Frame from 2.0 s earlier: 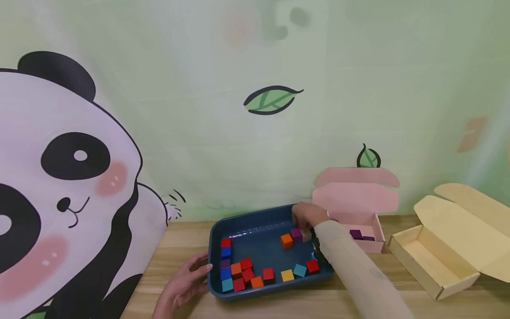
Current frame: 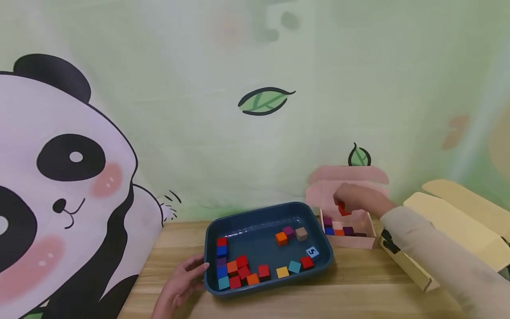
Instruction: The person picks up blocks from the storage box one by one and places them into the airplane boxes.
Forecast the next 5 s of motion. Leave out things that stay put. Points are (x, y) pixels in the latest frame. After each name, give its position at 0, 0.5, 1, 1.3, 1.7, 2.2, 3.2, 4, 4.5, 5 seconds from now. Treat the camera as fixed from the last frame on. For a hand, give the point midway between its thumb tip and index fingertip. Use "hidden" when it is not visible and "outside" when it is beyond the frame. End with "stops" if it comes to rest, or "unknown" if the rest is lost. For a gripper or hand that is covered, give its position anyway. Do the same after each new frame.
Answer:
red cube block: (343, 209) (344, 215) (344, 221) (339, 218) (337, 216) (346, 226) stops
purple cube block: (289, 232) (289, 232) (289, 232) (289, 232) (289, 232) (289, 232) (288, 231) (318, 206) (331, 208) (330, 210)

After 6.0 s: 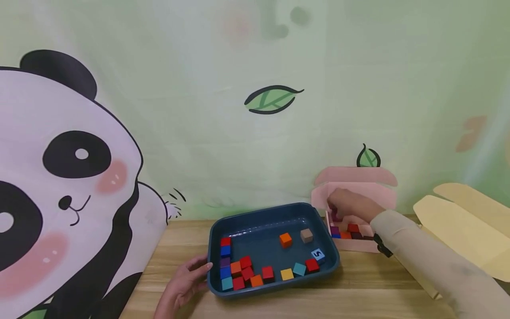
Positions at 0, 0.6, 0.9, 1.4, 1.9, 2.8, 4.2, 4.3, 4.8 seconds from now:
red cube block: (226, 242) (226, 242) (226, 242) (226, 242) (226, 242) (223, 238) (300, 213) (305, 213) (339, 212)
right hand: (324, 215) (323, 217) (312, 209) (269, 215) (229, 232) (223, 236) (293, 213) (297, 213) (325, 212)

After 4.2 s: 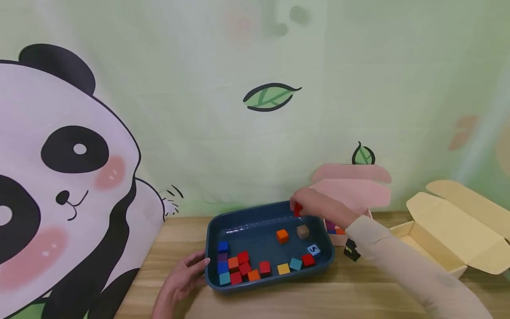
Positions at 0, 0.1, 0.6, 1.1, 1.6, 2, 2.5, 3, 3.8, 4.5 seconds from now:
red cube block: (297, 209) (302, 210) (335, 208) (335, 213) (336, 218) (339, 217) (336, 219) (340, 223) stops
right hand: (289, 209) (294, 209) (321, 208) unknown

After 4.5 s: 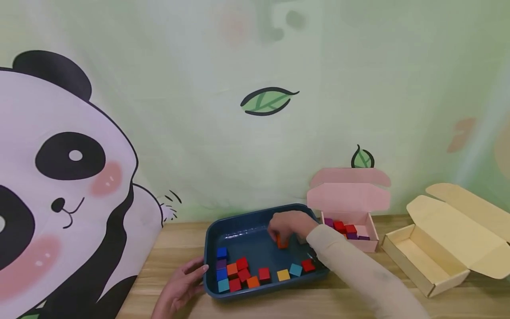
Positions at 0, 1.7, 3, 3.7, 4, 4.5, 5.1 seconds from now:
orange cube block: (282, 242) hidden hidden (338, 216) (338, 218) (341, 222) (341, 222)
right hand: (276, 236) (330, 214) (321, 214) (324, 213) (321, 214) (320, 215) (294, 219)

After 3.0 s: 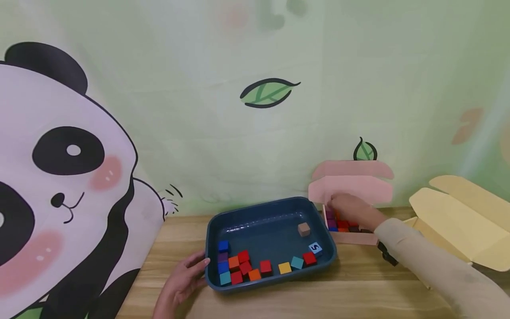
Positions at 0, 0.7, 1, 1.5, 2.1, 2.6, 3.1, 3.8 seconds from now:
right hand: (323, 208) (325, 207) (322, 208) (321, 209) (295, 213) (296, 224) (296, 226) unknown

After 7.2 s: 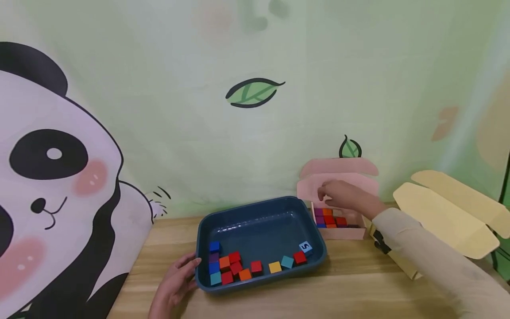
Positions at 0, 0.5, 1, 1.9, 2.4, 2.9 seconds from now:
blue cube block: (214, 246) (214, 246) (214, 246) (214, 250) (254, 221) hidden
right hand: (314, 201) (255, 216) (219, 239) (217, 247) (252, 219) unknown

